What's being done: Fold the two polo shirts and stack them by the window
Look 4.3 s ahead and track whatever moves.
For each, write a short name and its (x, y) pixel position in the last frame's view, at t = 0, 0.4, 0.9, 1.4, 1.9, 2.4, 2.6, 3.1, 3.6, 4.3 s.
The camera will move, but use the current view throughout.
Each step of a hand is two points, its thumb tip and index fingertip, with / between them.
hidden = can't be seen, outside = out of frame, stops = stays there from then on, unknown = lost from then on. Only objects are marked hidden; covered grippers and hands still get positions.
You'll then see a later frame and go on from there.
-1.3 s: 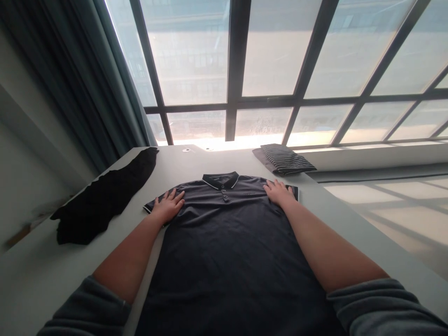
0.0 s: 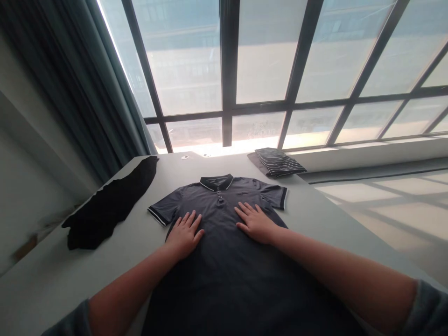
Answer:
left hand: (204, 231)/(201, 216) (199, 326)/(204, 285) unknown
right hand: (235, 223)/(234, 208) outside/(251, 288) outside/(258, 301) outside/(263, 307) outside/(265, 307) outside/(267, 310) outside/(267, 310) outside/(269, 313) outside/(269, 312) unknown

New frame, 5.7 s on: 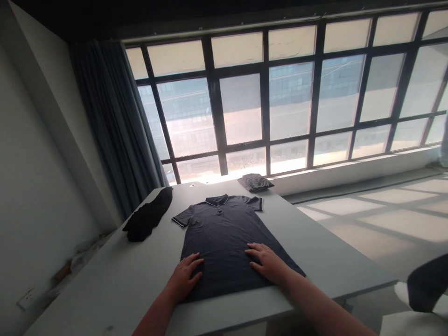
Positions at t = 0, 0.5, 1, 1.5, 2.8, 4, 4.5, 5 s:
left hand: (199, 274)/(204, 261) (199, 274)/(204, 261) (200, 278)/(207, 264) (201, 286)/(207, 269) (229, 245)/(225, 235) (207, 234)/(200, 226) (212, 236)/(209, 228) (211, 236)/(209, 227)
right hand: (251, 264)/(244, 252) (252, 264)/(245, 252) (251, 270)/(244, 254) (253, 273)/(248, 257) (246, 275)/(246, 255) (246, 268)/(247, 251) (212, 230)/(214, 220) (240, 222)/(244, 214)

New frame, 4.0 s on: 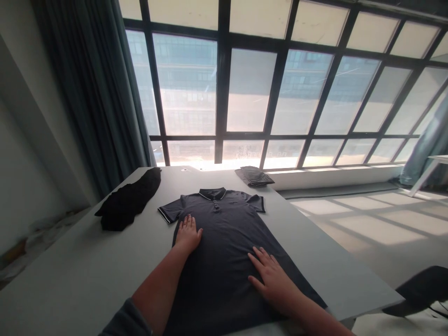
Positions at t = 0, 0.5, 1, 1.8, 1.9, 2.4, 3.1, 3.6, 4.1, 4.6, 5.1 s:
left hand: (200, 229)/(192, 219) (206, 233)/(202, 222) stops
right hand: (247, 276)/(246, 254) (207, 225)/(209, 213) (237, 218)/(241, 209) (252, 208)/(254, 206) (257, 205)/(261, 205) (260, 202)/(263, 201) (230, 213)/(229, 204) (229, 213)/(229, 204) (231, 206)/(236, 200) (226, 211)/(232, 204) (221, 228)/(220, 218)

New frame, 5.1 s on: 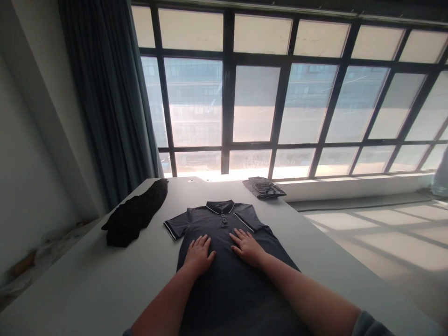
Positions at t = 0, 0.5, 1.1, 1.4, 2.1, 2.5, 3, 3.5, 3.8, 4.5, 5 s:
left hand: (214, 252)/(211, 238) (216, 242)/(210, 233) (202, 215)/(196, 212) (183, 214)/(174, 210) (175, 210)/(168, 209) (201, 207)/(200, 202) (210, 218)/(202, 215) (198, 211)/(190, 209) (213, 213)/(204, 208) (214, 238)/(206, 227) (196, 307)/(196, 280)

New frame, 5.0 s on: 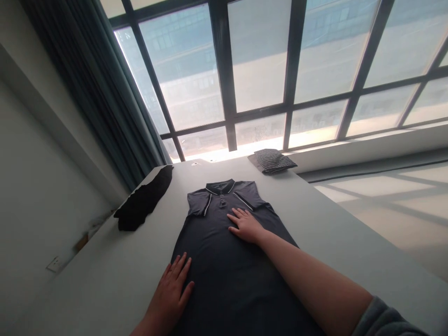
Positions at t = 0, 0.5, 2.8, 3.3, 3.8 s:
dark navy polo shirt with white trim: (228, 236) (228, 236) (238, 233) stops
left hand: (190, 281)/(191, 258) (174, 297)/(175, 274) unknown
right hand: (228, 228)/(227, 215) (228, 229)/(227, 215) (214, 193)/(218, 190) (217, 197)/(219, 189) (214, 193)/(215, 186)

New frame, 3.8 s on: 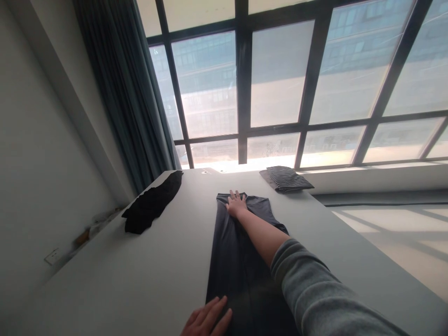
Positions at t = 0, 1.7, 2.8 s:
left hand: outside/(232, 308) (239, 244)/(232, 229) outside

